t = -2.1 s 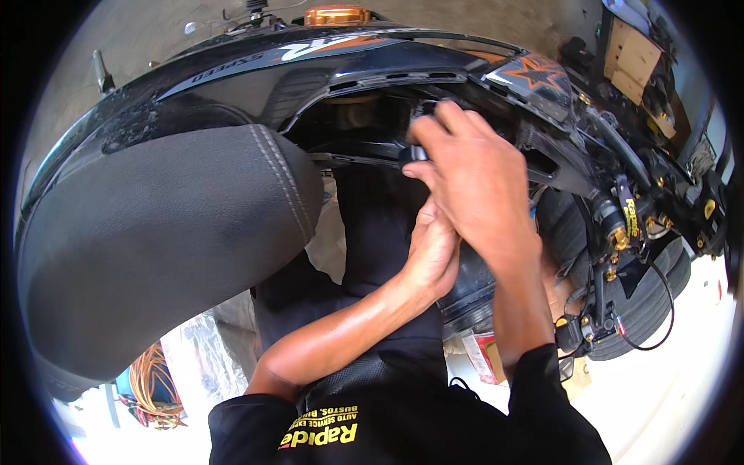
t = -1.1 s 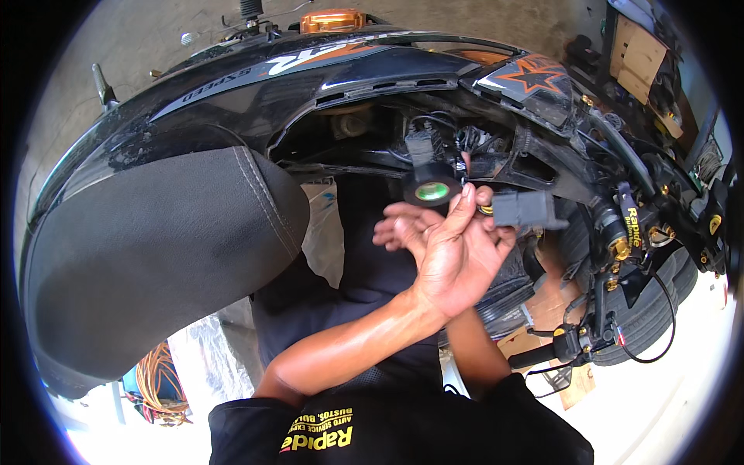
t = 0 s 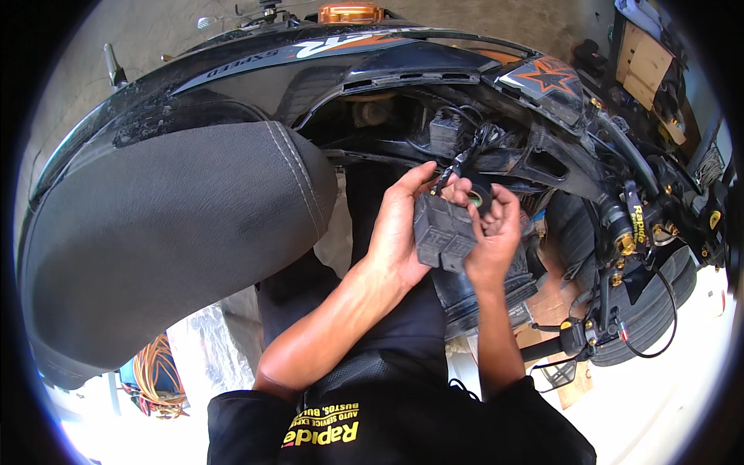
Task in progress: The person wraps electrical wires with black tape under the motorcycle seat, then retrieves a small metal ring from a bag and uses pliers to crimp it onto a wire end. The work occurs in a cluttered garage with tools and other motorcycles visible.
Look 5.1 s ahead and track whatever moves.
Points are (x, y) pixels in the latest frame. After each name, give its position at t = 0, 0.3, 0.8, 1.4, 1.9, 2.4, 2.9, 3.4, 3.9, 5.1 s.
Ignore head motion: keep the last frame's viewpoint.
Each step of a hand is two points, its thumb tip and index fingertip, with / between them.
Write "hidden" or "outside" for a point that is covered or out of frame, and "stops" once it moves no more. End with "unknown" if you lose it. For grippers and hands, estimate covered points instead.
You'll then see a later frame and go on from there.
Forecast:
black electrical tape roll: (478, 195) (439, 191) (426, 155) (457, 170) (466, 196) (429, 176) (457, 187) (450, 184) (444, 182) (410, 187)
dark gray double relay block with wires: (444, 231) (480, 233) (461, 236) (440, 238) (442, 245) (492, 237) (445, 243) (438, 233) (453, 248) (449, 239)
left hand: (431, 163)/(451, 175) (450, 178)/(471, 180) (455, 190)/(457, 174) (431, 186)/(447, 200) (431, 178)/(463, 203) (449, 190)/(464, 171) (434, 193)/(449, 191) (424, 185)/(453, 187) (437, 192)/(444, 172) (434, 212)/(447, 198)
right hand: (467, 200)/(487, 184) (444, 208)/(451, 199) (483, 180)/(496, 150) (463, 189)/(467, 156) (461, 207)/(476, 180) (488, 206)/(492, 192) (448, 199)/(464, 169) (450, 205)/(446, 188) (460, 191)/(479, 166) (447, 197)/(422, 184)

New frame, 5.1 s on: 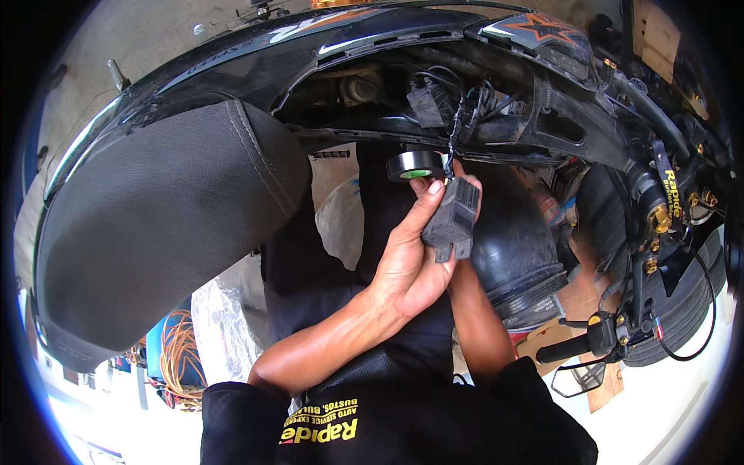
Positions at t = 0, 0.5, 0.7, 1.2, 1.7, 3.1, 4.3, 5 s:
black electrical tape roll: (416, 167) (459, 162) (468, 179) (426, 139) (460, 173) (408, 161) (475, 159) (486, 118)
dark gray double relay block with wires: (453, 217) (438, 216) (426, 214) (459, 222) (414, 200) (414, 206) (424, 212) hidden
left hand: (434, 187)/(450, 172) (439, 185)/(430, 160) (416, 172)/(429, 174) (435, 183)/(437, 144) (405, 163)/(415, 155) (393, 169)/(413, 170) (451, 141)/(454, 156) (401, 101)/(418, 83)
right hand: (456, 175)/(430, 163) (449, 173)/(464, 148) (463, 187)/(475, 170) (477, 175)/(465, 164) (458, 191)/(462, 164) (435, 178)/(420, 165) (439, 154)/(464, 162) (446, 116)/(459, 85)

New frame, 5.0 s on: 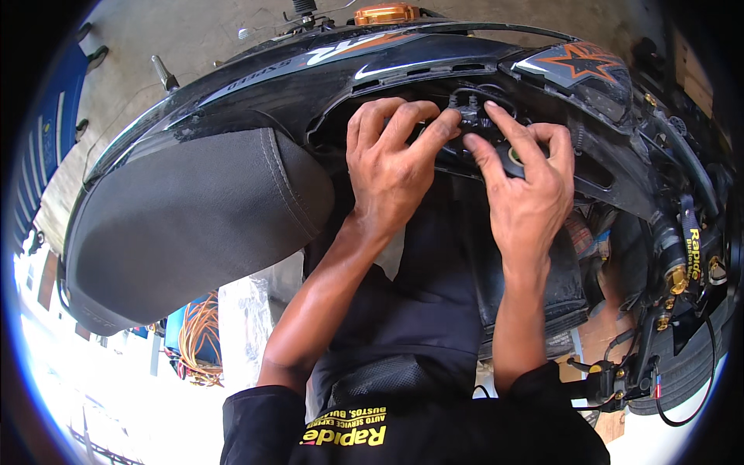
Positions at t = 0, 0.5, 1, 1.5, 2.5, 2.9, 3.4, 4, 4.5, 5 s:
black electrical tape roll: (516, 157) (523, 148) (502, 165) (497, 173) (499, 198) (469, 233) (486, 205) (507, 167) hidden hidden
dark gray double relay block with wires: hidden hidden (397, 118) (392, 124) (382, 135) (396, 131) (396, 137) (390, 138) (405, 151) hidden
left hand: (434, 131)/(451, 116) (449, 128)/(435, 104) (429, 132)/(434, 98) (421, 122)/(433, 107) (409, 144)/(376, 105) (433, 132)/(381, 97) (416, 136)/(389, 110) (394, 130)/(381, 101) (389, 298)/(399, 272) (178, 270)/(182, 256)
right hand: (478, 150)/(492, 120) (483, 134)/(508, 96) (459, 163)/(483, 132) (460, 165)/(475, 133) (473, 165)/(485, 158) (452, 211)/(458, 205) (464, 171)/(480, 165) (471, 148)/(503, 131) (501, 264)/(478, 267) (521, 342)/(520, 344)

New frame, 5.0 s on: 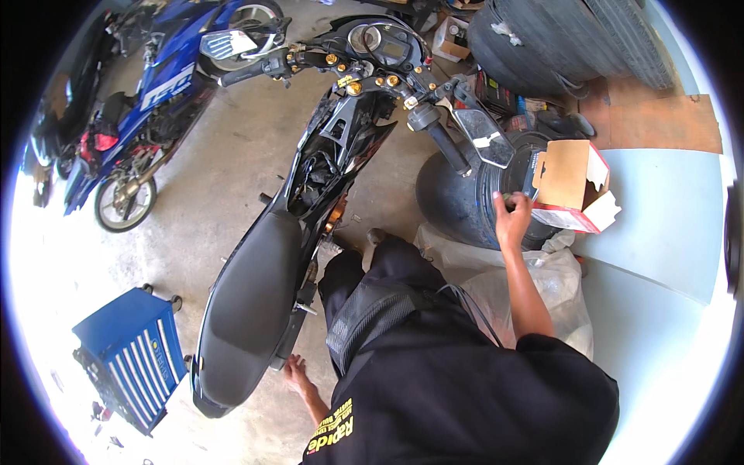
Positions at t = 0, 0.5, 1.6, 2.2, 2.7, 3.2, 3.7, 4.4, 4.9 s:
black motorcycle seat: (250, 305) (250, 305) (178, 331) (246, 174) (291, 163) stops
left hand: (287, 356)/(290, 353) (371, 381)/(370, 378) (366, 399)/(371, 393) (307, 399)/(310, 394) (328, 418)/(330, 416) (331, 424)/(335, 420) (364, 431)/(366, 427) (365, 430)/(367, 425) (302, 461)/(306, 456)
right hand: (492, 195)/(505, 199) (433, 183)/(431, 174) (179, 432)/(174, 430) (287, 209)/(288, 182) (499, 188)/(515, 185) (509, 178)/(517, 174) (513, 182)/(517, 191) (267, 294)/(262, 283) (231, 451)/(228, 451)

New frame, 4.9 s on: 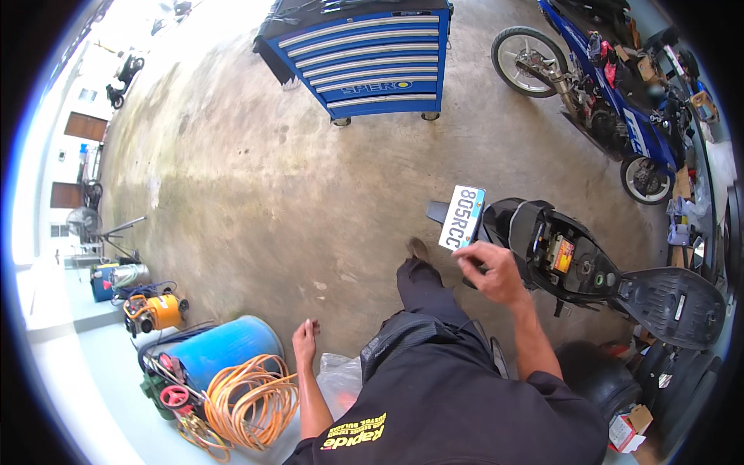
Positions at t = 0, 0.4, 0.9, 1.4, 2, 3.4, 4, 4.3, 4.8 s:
left hand: (310, 321)/(316, 321) (308, 117)/(310, 115) outside (407, 1)/(405, 1) outside outside outside outside outside
right hand: (464, 262)/(459, 254) (345, 170)/(316, 152) outside outside outside outside unknown

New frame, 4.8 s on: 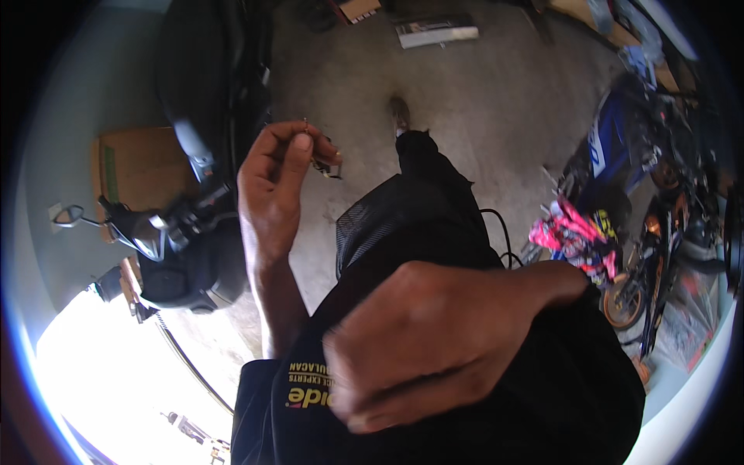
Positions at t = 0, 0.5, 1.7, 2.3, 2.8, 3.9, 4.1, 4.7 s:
short wire with small black connector: (324, 166) outside hidden hidden hidden hidden hidden hidden
left hand: (305, 135)/(317, 132) (182, 5)/(185, 2) unknown
right hand: (430, 417)/(413, 398) outside unknown

